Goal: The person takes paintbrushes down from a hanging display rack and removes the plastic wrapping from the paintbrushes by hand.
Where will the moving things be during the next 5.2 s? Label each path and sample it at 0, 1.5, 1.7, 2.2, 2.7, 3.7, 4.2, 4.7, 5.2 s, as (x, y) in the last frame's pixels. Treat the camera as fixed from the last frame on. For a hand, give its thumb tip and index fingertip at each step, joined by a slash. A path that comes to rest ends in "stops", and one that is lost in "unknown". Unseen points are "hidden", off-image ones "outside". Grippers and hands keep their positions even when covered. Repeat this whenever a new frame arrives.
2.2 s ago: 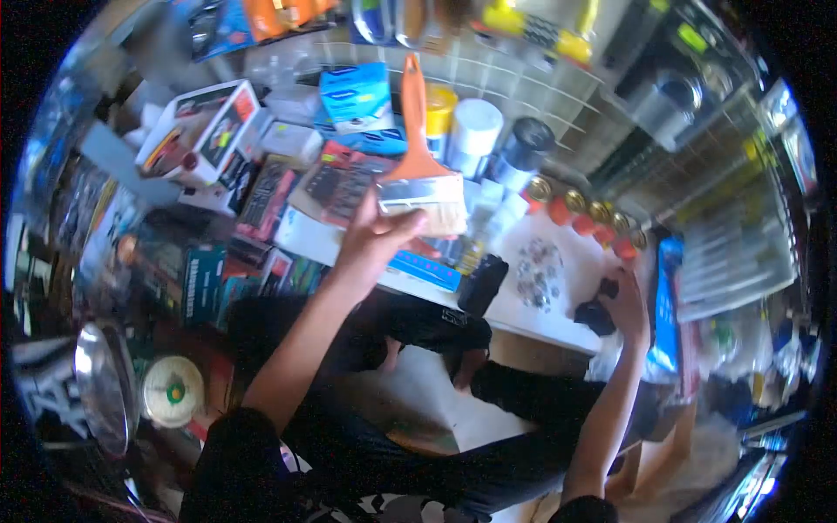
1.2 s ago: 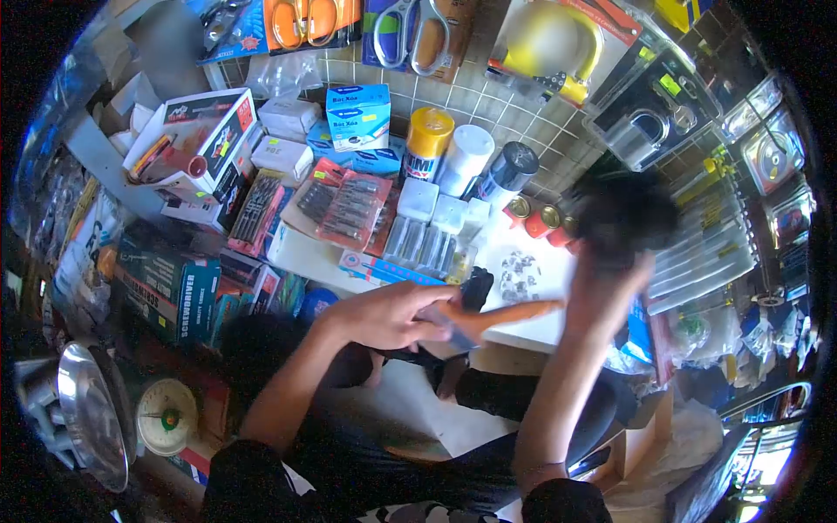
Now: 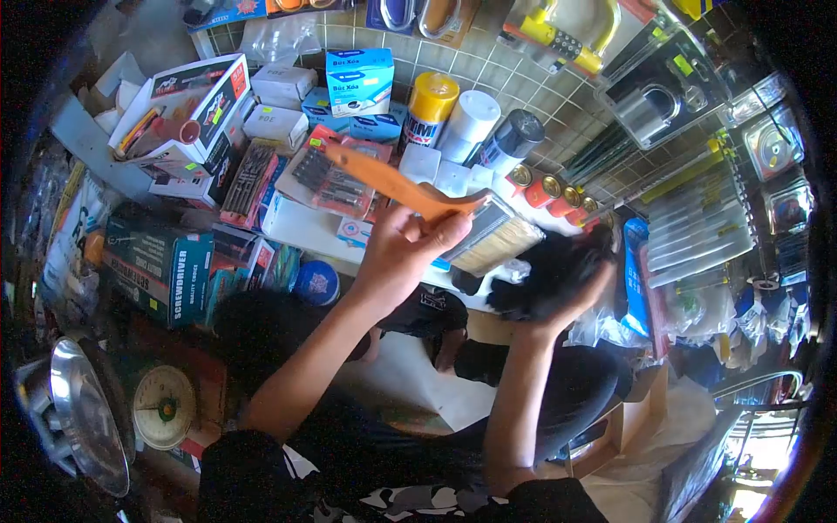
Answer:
orange-handled paintbrush: (445, 209) (439, 221) (444, 225) (480, 247) (424, 272) (486, 241) (517, 240) stops
black cloth: (552, 277) (484, 328) (480, 328) (518, 315) (439, 189) (624, 324) (611, 329) (610, 326) (585, 319)
left hand: (466, 221)/(463, 193) (462, 221)/(475, 218) (467, 225)/(483, 225) (470, 224)/(471, 213) (430, 201)/(444, 208) (541, 244)/(524, 251) (675, 304)/(684, 276) unknown
right hand: (607, 256)/(576, 230) (538, 265)/(520, 257) (521, 253)/(504, 248) (554, 222)/(541, 251) (453, 216)/(464, 180) (649, 314)/(635, 313) (643, 317)/(628, 313) (648, 320)/(627, 310) (628, 303)/(609, 296)

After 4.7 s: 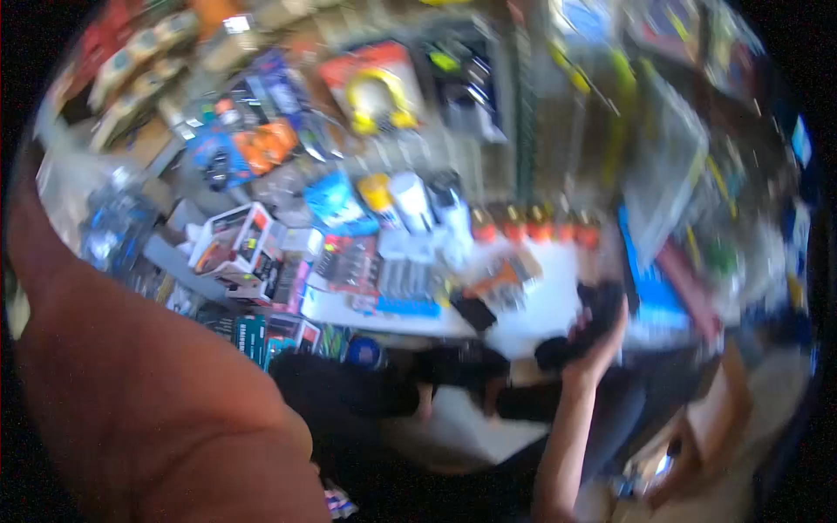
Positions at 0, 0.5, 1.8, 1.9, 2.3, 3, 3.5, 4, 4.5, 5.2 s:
black cloth: (585, 323) (563, 325) (545, 275) stops
left hand: (225, 408)/(107, 287) (265, 340)/(226, 264) (408, 379)/(410, 378) (408, 378)/(410, 376) (408, 383)/(409, 380) (409, 381)/(410, 375) (411, 370)/(412, 368) (411, 373)/(412, 368) (335, 161)/(345, 159) (349, 70)/(333, 54)
right hand: (626, 300)/(599, 299) (592, 291)/(574, 292) (529, 307)/(554, 279) (528, 308)/(553, 279) (532, 309)/(553, 280) (527, 309)/(552, 279) (530, 312)/(554, 280) (528, 311)/(551, 280) (527, 282)/(553, 258) (359, 89)/(365, 37)

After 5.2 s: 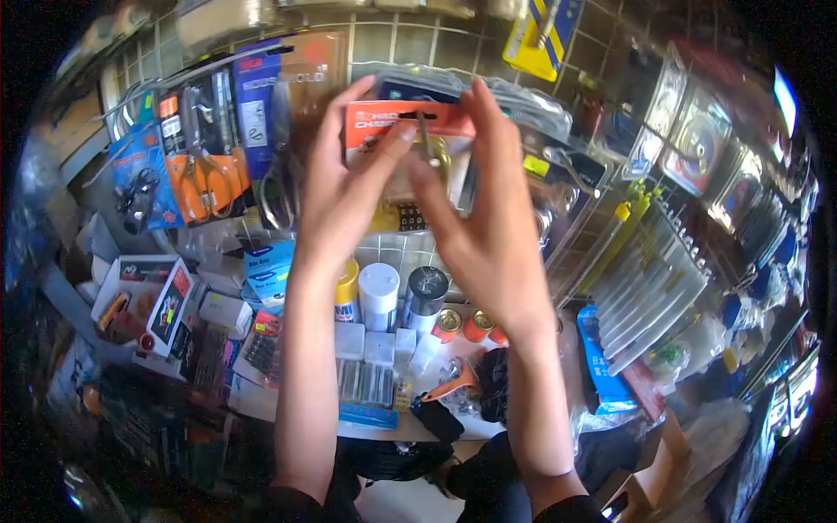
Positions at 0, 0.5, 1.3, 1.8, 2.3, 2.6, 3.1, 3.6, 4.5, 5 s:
black cloth: (494, 382) (494, 382) (494, 382) (494, 382) (494, 382) (494, 382) (494, 382) (494, 382) (494, 382) (520, 406)
left hand: (407, 126)/(373, 85) (394, 109)/(377, 74) (461, 137)/(474, 135) (473, 149)/(476, 160) (439, 155)/(456, 155) (440, 157)/(459, 148) (465, 165)/(474, 158) (467, 166)/(472, 158) (386, 173)/(401, 115) (250, 244)/(247, 191)
right hand: (427, 170)/(474, 90) (406, 160)/(436, 106) (407, 197)/(416, 151) (400, 214)/(422, 158) (409, 236)/(432, 161) (410, 238)/(441, 164) (411, 233)/(429, 165) (412, 236)/(427, 166) (482, 337)/(476, 316) (514, 380)/(510, 368)

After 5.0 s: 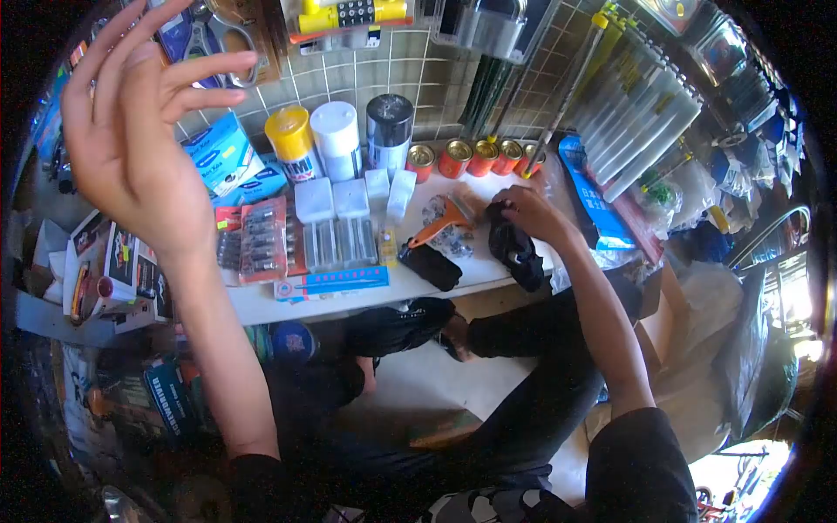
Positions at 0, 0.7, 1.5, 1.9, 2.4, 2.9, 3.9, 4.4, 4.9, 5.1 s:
black cloth: (515, 245) (491, 219) (519, 220) (547, 183) (518, 212) (524, 229) (529, 213) (519, 207) (461, 302) (456, 274)
wide orange-handled paintbrush: hidden hidden hidden hidden hidden hidden hidden hidden (90, 71) (232, 156)
clear plastic brush wrapper: hidden hidden hidden hidden hidden hidden hidden hidden (117, 162) (247, 235)
right hand: (505, 212)/(497, 200) (493, 236)/(476, 200) (525, 210)/(510, 192) (552, 183)/(546, 156) (533, 206)/(520, 180) (535, 217)/(514, 198) (534, 206)/(519, 181) (530, 203)/(513, 169) (438, 310)/(453, 222) (440, 274)/(464, 224)

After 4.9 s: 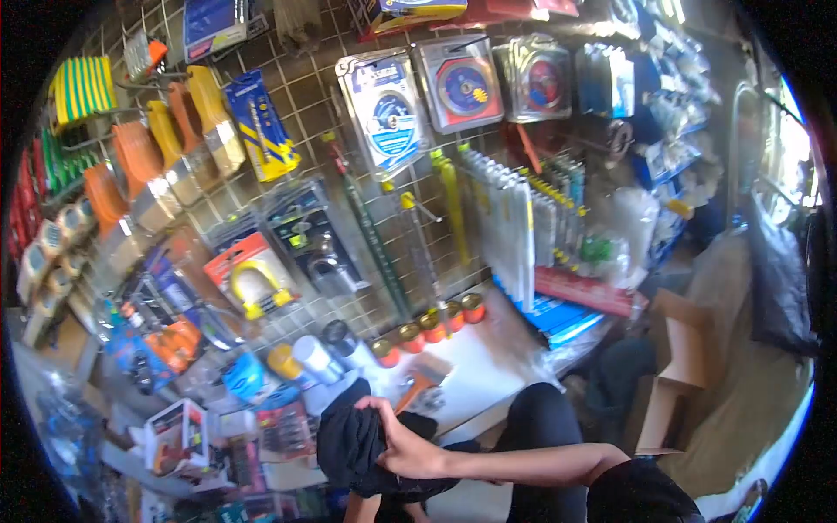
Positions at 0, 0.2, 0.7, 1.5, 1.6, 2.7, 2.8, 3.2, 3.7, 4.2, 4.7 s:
black cloth: (360, 445) (376, 431) (386, 385) (413, 362) (413, 365) (409, 369) (412, 368) (408, 371) (420, 361) (417, 362) (422, 358)
wide orange-handled paintbrush: (165, 364) (231, 394) (375, 431) (402, 387) (401, 391) (396, 391) (399, 393) (396, 402) (406, 394) (405, 399) (410, 400)
clear plastic brush wrapper: (190, 396) (253, 425) (386, 458) (397, 447) (401, 449) stops
left hand: (381, 428)/(366, 403) (396, 461)/(387, 438) (372, 446)/(376, 433) (378, 440)/(384, 435) (380, 443)/(385, 439) (398, 447)/(402, 438) (400, 449)/(403, 438) (393, 446)/(394, 431) (382, 439)/(390, 432) (375, 437)/(386, 432) (375, 437)/(383, 429)
right hand: (373, 452)/(358, 403) (379, 431)/(384, 397) (406, 367)/(399, 340) (425, 344)/(426, 359) (422, 348)/(423, 367) (414, 357)/(408, 364) (416, 360)/(411, 366) (402, 371)/(406, 366) (413, 362)/(420, 356) (408, 367)/(426, 355) (415, 369)/(430, 351)

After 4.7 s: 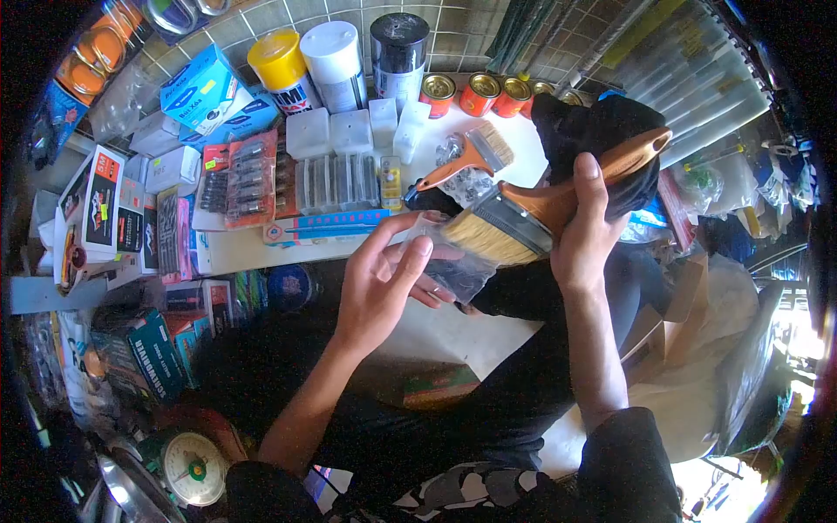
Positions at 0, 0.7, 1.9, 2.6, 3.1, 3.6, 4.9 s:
black cloth: (599, 150) (606, 166) (518, 174) stops
wide orange-handled paintbrush: (543, 207) (539, 227) (481, 176) (478, 322) (478, 322) (478, 322) (489, 232)
clear plastic brush wrapper: (451, 264) (459, 274) (436, 254) (433, 242) (432, 246) (436, 271) (379, 257)
left hand: (426, 240)/(431, 222) (470, 290)/(466, 232) (427, 246)/(434, 231) (419, 250)/(431, 225) (402, 239)/(429, 225) (418, 264)/(412, 262) (386, 242)/(375, 236)
right hand: (575, 158)/(586, 141) (548, 204)/(569, 175) (510, 184)/(506, 142) (458, 282)/(437, 240) (455, 279)/(445, 240) (453, 305)/(435, 288) (459, 237)/(491, 196)

